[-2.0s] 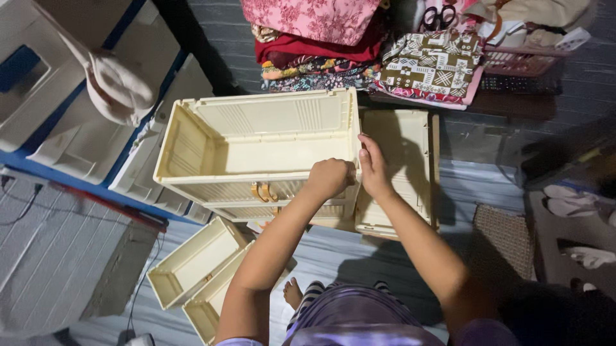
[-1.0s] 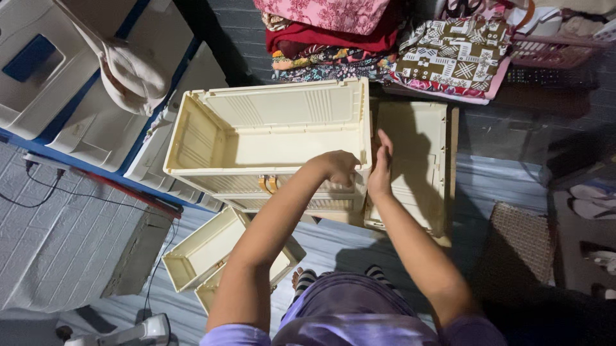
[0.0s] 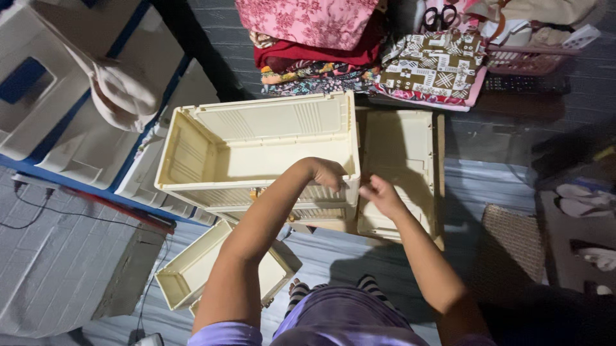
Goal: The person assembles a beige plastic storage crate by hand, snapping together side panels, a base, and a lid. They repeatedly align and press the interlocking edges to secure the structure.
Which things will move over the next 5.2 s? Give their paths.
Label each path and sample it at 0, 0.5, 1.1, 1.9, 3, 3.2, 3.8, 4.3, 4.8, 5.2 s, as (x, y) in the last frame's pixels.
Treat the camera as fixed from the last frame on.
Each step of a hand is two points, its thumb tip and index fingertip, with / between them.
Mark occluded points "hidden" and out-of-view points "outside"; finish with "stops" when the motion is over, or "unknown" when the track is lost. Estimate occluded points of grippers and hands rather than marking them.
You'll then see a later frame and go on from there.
beige rectangular crate base tray: (397, 173) (397, 173) (397, 173) (397, 173) (396, 170) (396, 170) (406, 169) (408, 170) (422, 185) (434, 203)
small beige ribbed side panel: (406, 194) (406, 194) (406, 194) (406, 194) (399, 196) (401, 194) (413, 192) (418, 191) (438, 207) (462, 232)
left hand: (336, 191)/(342, 187) (336, 193)/(340, 189) (342, 190)/(345, 181) (361, 216)/(366, 208) (376, 250)/(378, 238) (384, 249)/(382, 236) (396, 249)/(391, 237) (391, 255)/(387, 242) (372, 244)/(369, 234) (399, 237)/(383, 221)
right hand: (359, 189)/(359, 183) (354, 197)/(362, 187) (355, 198)/(367, 188) (392, 207)/(395, 191) (417, 238)/(424, 228) (419, 234)/(427, 221) (418, 223)/(426, 214) (433, 220)/(434, 209) (482, 242)/(467, 224) (517, 254)/(496, 236)

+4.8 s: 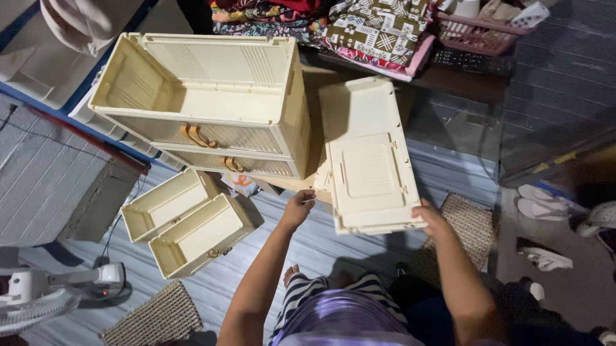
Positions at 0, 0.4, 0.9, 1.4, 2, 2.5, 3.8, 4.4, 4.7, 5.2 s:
beige rectangular crate base tray: (370, 154) (376, 171) (388, 177) (387, 166) (309, 100) (221, 86) (210, 72) stops
small beige ribbed side panel: (369, 171) (381, 195) (401, 203) (407, 196) (348, 130) (247, 95) (203, 71) stops
left hand: (313, 202)/(313, 193) (336, 197)/(327, 183) (344, 200)/(345, 195) (349, 193)/(348, 177) (286, 148)/(289, 148) (218, 129)/(218, 130) (111, 106)/(115, 100) (117, 108)/(119, 106) (119, 104)/(121, 102) (126, 107)/(123, 101)
right hand: (409, 212)/(403, 197) (436, 227)/(425, 210) (459, 225)/(447, 211) (473, 199)/(460, 189) (478, 98)/(458, 92) (325, 111)/(339, 76) (300, 86)/(298, 66) (296, 95)/(297, 66) (291, 101)/(293, 67) (290, 103)/(293, 69)

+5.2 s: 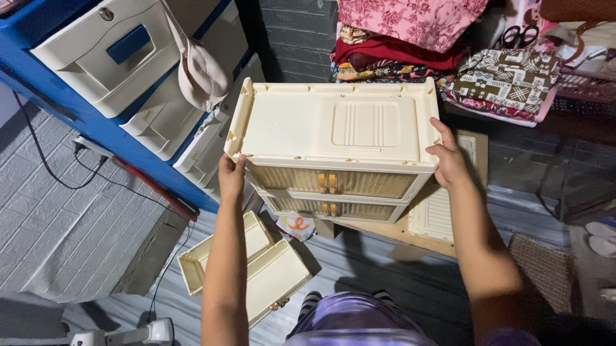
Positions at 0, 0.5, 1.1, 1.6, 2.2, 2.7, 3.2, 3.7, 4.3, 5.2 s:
small beige ribbed side panel: (367, 125) (371, 129) (375, 126) (359, 118) (316, 139) (287, 134) (277, 124) stops
left hand: (243, 156)/(237, 150) (250, 162)/(225, 152) (327, 146)/(319, 128) (311, 136)/(296, 122) (280, 165)/(281, 150) (275, 176)/(246, 159) (271, 174)/(240, 152) (270, 174)/(244, 152) (269, 178)/(244, 152) (271, 152)/(251, 135)
right hand: (429, 152)/(430, 121) (432, 149)/(441, 126) (405, 151)/(416, 128) (403, 140)/(417, 121) (363, 126)/(362, 110) (299, 92)/(303, 80) (281, 87)/(281, 78) (274, 85)/(275, 79) (277, 87)/(277, 81) (276, 90)/(277, 84)

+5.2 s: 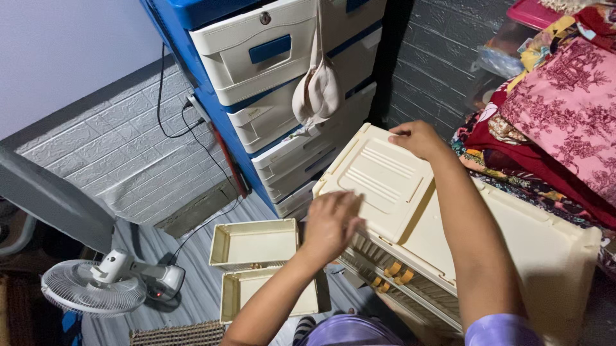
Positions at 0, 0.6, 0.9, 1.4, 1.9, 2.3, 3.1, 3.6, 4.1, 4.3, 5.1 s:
small beige ribbed side panel: (380, 183) (379, 181) (379, 182) (380, 182) (376, 184) (375, 184) (370, 167) stops
beige double-door panel with orange handles: outside outside outside outside outside outside outside outside (550, 332) (536, 327) (541, 335)
left hand: (362, 218)/(349, 189) (378, 215)/(359, 183) (384, 221)/(362, 182) (363, 225)/(370, 193) (375, 244)/(369, 193) (377, 243)/(369, 194) outside/(460, 306) outside outside/(467, 332) outside/(452, 322) outside
right hand: (390, 140)/(392, 132) (389, 141)/(391, 133) (389, 141)/(391, 133) (389, 137)/(392, 134) (386, 140)/(387, 133) (389, 140)/(395, 130) (518, 284)/(528, 264) outside outside outside outside

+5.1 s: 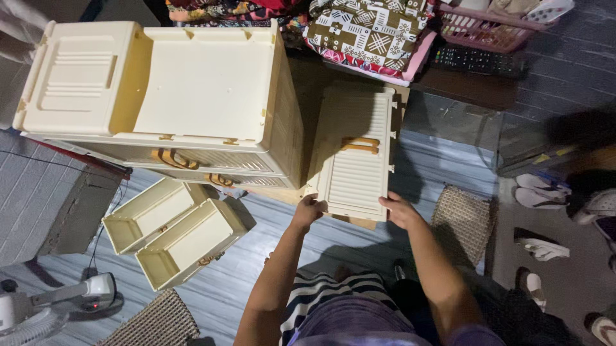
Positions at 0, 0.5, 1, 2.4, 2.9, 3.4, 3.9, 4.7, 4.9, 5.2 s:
small beige ribbed side panel: (77, 77) (77, 77) (77, 77) (77, 77) (77, 77) (77, 77) (23, 82) outside outside (55, 98)
beige double-door panel with orange handles: (356, 149) (357, 160) (340, 187) (255, 225) (231, 105) (226, 63) (243, 10) outside (224, 3) outside
left hand: (323, 203)/(321, 196) (324, 196)/(321, 186) (293, 204)/(295, 199) (118, 213)/(122, 203) (106, 163)/(92, 146) (133, 136)/(106, 107) (53, 112)/(35, 90) outside outside outside
right hand: (378, 196)/(374, 192) (379, 222)/(374, 215) (405, 171)/(412, 164) (340, 170)/(342, 164) (348, 88)/(347, 83) (345, 23)/(345, 19) (356, 16)/(358, 4) (327, 20)/(334, 1) (322, 22)/(332, 7) (309, 19)/(318, 3)

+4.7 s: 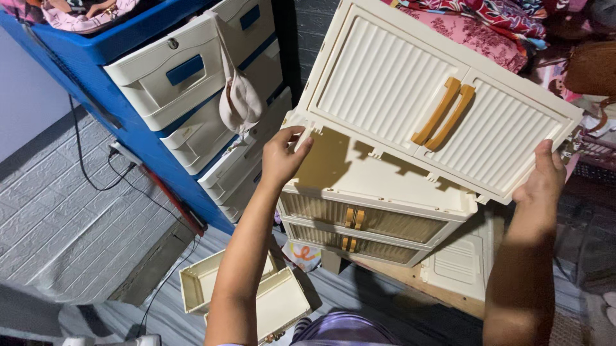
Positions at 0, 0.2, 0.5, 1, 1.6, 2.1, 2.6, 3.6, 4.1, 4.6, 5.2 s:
small beige ribbed side panel: (296, 130) (292, 120) (310, 155) (311, 153) (312, 152) (292, 140) (262, 115) (274, 113) stops
beige double-door panel with orange handles: (441, 111) (433, 117) (436, 112) (380, 150) (421, 105) (425, 104) (388, 143) (372, 154) (370, 154) (369, 157) (368, 161)
left hand: (310, 139)/(301, 129) (295, 134)/(289, 125) (300, 145)/(293, 132) (272, 165)/(280, 167) (341, 187)/(331, 166) (320, 150)/(319, 135) (243, 127)/(238, 112) (278, 177)/(275, 167) (321, 180)/(316, 161) (333, 182)/(321, 163) (353, 188)/(343, 168)
right hand: (546, 142)/(536, 131) (542, 143)/(533, 134) (535, 140)/(524, 130) (471, 142)/(469, 145) (517, 134)/(511, 131) (516, 135)/(509, 127) (483, 138)/(478, 138) (459, 145)/(457, 146) (455, 150)/(464, 149) (446, 163)/(462, 145) (419, 180)/(425, 165)

